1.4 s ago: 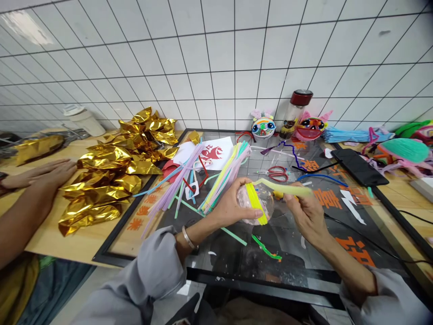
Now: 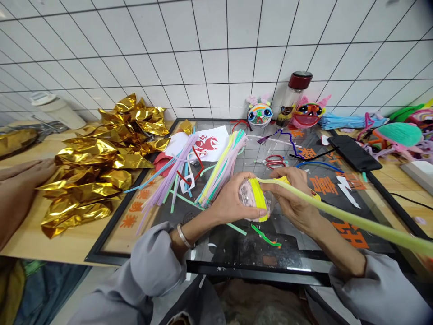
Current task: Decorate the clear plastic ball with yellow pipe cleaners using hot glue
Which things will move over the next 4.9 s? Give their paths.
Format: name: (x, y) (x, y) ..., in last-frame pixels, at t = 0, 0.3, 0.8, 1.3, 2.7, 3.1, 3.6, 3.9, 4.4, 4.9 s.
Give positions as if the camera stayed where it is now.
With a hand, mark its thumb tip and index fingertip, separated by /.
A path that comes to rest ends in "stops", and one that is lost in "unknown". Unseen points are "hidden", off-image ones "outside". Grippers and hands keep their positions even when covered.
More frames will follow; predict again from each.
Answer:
pale yellow pipe cleaner: (325, 208) (324, 200) (321, 200) (293, 201) (243, 175) (245, 170) (258, 182) (259, 194) (267, 208) (266, 206)
yellow hot glue gun: (283, 181) (283, 181) (283, 181) (283, 181) (289, 180) (298, 164) (288, 168) stops
left hand: (266, 214)/(256, 180) (267, 214)/(256, 180) (265, 214)/(256, 181) (265, 211)/(254, 180) (259, 203)/(247, 175) (260, 201)/(248, 174) (260, 204)/(249, 175) stops
right hand: (272, 188)/(262, 191) (272, 188)/(260, 190) (273, 188)/(259, 190) (278, 188)/(264, 187) (291, 186)/(301, 186) (299, 173)/(304, 169) (286, 179)/(293, 175) (285, 179)/(293, 178) (286, 180)/(296, 186) (287, 182)/(295, 187)

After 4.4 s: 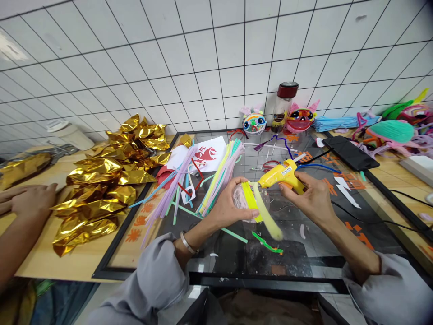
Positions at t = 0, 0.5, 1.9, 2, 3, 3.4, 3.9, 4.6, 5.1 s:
pale yellow pipe cleaner: (265, 213) (264, 212) (263, 212) (260, 198) (252, 192) (253, 197) (261, 197) stops

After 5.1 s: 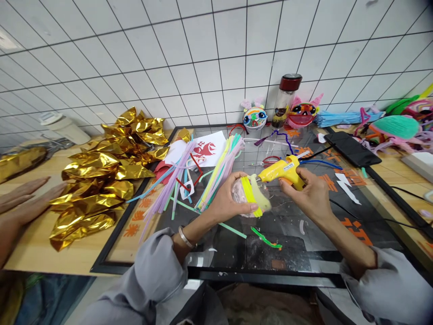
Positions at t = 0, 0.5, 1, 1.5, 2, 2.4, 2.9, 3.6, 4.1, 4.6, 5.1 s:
pale yellow pipe cleaner: (260, 196) (268, 202) (254, 195) (266, 206) (262, 202) (260, 207) (268, 215) (252, 193) (247, 207) (267, 205) (254, 209)

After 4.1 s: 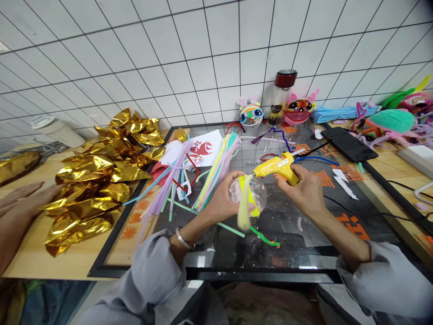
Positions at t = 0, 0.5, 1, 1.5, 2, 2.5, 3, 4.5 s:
pale yellow pipe cleaner: (244, 206) (264, 203) (251, 207) (259, 207) (256, 209) (260, 215) (267, 223) (259, 207)

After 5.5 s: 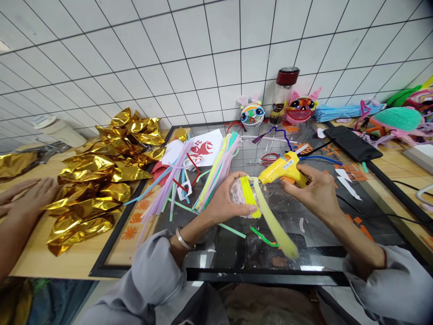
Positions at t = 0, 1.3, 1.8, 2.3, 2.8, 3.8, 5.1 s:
pale yellow pipe cleaner: (272, 222) (271, 209) (274, 253) (335, 224) (333, 229) (334, 241) (322, 250)
yellow hot glue gun: (283, 169) (290, 180) (305, 184) stops
right hand: (285, 180)/(298, 185) (289, 181)/(299, 179) (263, 190)/(251, 188) (273, 195)/(260, 196) (274, 197)/(257, 201) (269, 200)/(260, 203) (267, 203)/(256, 202)

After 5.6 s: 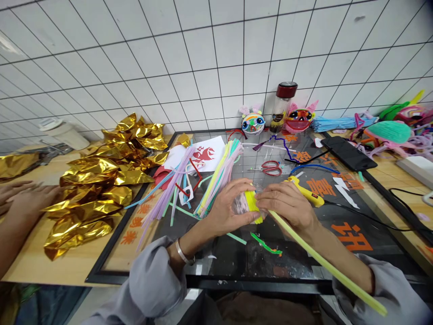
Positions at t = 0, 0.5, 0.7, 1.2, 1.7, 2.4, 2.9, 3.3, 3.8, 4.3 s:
pale yellow pipe cleaner: (317, 257) (303, 247) (295, 239) (277, 256) (278, 252) (248, 203) (242, 198) (238, 206) (240, 210) (241, 215)
left hand: (258, 215)/(257, 192) (266, 232)/(259, 191) (266, 232)/(259, 190) (261, 222)/(256, 188) (259, 220)/(251, 187) (253, 207)/(243, 180) (254, 208)/(242, 180) stops
right hand: (268, 208)/(256, 208) (268, 210)/(258, 208) (270, 208)/(259, 207) (265, 209)/(255, 209) (290, 185)/(284, 180) (312, 163)/(303, 169) (301, 169)/(295, 175) (295, 175)/(289, 181) (289, 184)/(284, 190) (287, 185)/(283, 194)

